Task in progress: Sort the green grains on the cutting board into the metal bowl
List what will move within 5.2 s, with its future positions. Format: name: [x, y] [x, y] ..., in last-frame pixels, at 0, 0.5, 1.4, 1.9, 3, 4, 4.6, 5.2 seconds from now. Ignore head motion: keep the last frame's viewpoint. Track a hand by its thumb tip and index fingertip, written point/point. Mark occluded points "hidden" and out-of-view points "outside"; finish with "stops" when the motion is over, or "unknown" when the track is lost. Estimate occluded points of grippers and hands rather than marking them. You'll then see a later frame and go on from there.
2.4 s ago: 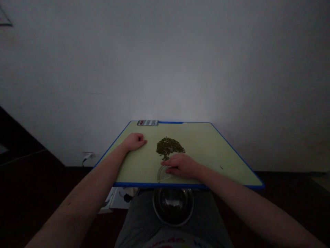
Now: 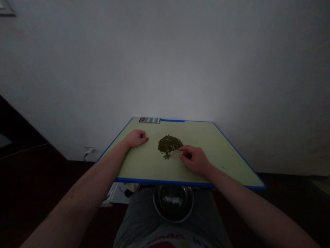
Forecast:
clear plastic protractor: [177, 154] [176, 155] [178, 153] [176, 152] [180, 151] [182, 151] [179, 151] [176, 160]
right hand: [181, 156]/[179, 151] [181, 157]/[177, 153] [182, 154]/[180, 150] [181, 154]/[178, 150] [184, 151]/[182, 147] [187, 151]/[185, 149] [183, 150]/[181, 146] [181, 159]/[176, 155]

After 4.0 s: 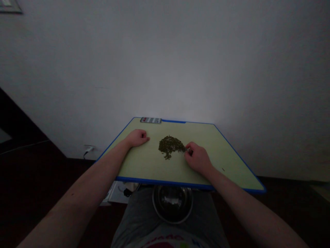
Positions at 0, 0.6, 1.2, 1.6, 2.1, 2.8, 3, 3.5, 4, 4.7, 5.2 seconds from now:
clear plastic protractor: [183, 152] [180, 152] [177, 160] [176, 173] [177, 174] [177, 155] [176, 155] [174, 155] [172, 164] [168, 170] [170, 172]
right hand: [188, 152]/[186, 150] [184, 151]/[181, 147] [181, 160]/[177, 155] [180, 173]/[176, 168] [181, 174]/[177, 170] [183, 156]/[179, 153] [181, 156]/[177, 152] [178, 156]/[174, 153] [176, 165]/[171, 158] [171, 169]/[165, 162] [173, 171]/[168, 163]

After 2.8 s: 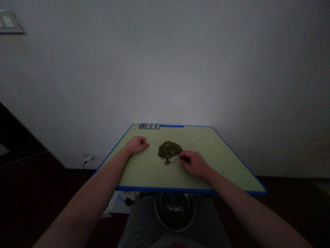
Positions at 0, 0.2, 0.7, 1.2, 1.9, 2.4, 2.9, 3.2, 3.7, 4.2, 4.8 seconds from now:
clear plastic protractor: [176, 161] [176, 161] [174, 161] [172, 170] [169, 176] [170, 178] [170, 178] [171, 179] [177, 161] [174, 161] [177, 160]
right hand: [182, 161]/[178, 159] [181, 161]/[177, 158] [178, 162]/[174, 158] [176, 171]/[171, 164] [171, 175]/[165, 168] [173, 178]/[168, 170] [173, 177]/[168, 169] [174, 178]/[168, 171] [181, 162]/[179, 157] [178, 163]/[175, 159] [181, 161]/[179, 157]

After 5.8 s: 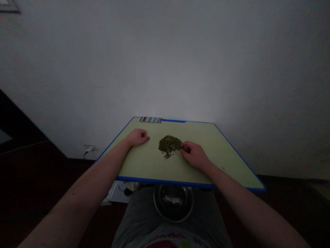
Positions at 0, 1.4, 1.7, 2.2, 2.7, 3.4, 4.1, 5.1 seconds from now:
right hand: [183, 151]/[181, 147] [182, 152]/[180, 148] [182, 153]/[179, 149] [181, 154]/[178, 150] [182, 152]/[180, 148] [181, 152]/[180, 148] [189, 151]/[188, 149] [181, 155]/[177, 151]

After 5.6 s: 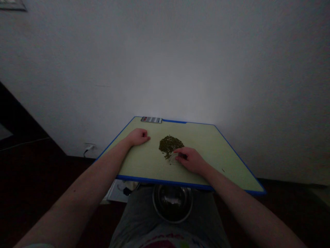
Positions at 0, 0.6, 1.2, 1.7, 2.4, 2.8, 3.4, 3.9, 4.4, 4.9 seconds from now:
clear plastic protractor: [174, 158] [172, 167] [175, 172] [175, 164] [173, 162] [173, 166] [169, 170] [171, 173] [170, 172] [172, 163]
left hand: [149, 138]/[145, 139] [149, 138]/[144, 139] [149, 138]/[144, 140] [149, 138]/[144, 140] [149, 138]/[144, 140] [149, 138]/[144, 140] [149, 138]/[145, 140] [155, 132]/[150, 136] [155, 134]/[154, 136] [155, 133]/[152, 138]
right hand: [178, 158]/[174, 153] [175, 167]/[170, 160] [179, 171]/[175, 166] [179, 165]/[177, 160] [177, 160]/[172, 155] [176, 166]/[173, 160] [173, 169]/[168, 162] [174, 171]/[169, 165] [174, 170]/[169, 164] [176, 163]/[173, 158]

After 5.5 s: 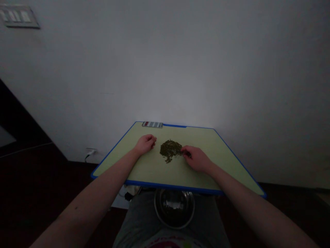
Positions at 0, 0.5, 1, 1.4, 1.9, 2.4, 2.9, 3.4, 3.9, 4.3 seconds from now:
clear plastic protractor: [180, 154] [177, 155] [177, 158] [176, 160] [177, 159] [179, 158] [174, 163] [174, 174] [176, 178] [176, 176]
right hand: [186, 156]/[181, 152] [183, 155]/[178, 151] [183, 158]/[178, 153] [182, 160]/[176, 155] [182, 160]/[177, 154] [184, 158]/[180, 152] [180, 162]/[173, 159] [181, 172]/[174, 167] [183, 175]/[177, 170] [183, 174]/[177, 169]

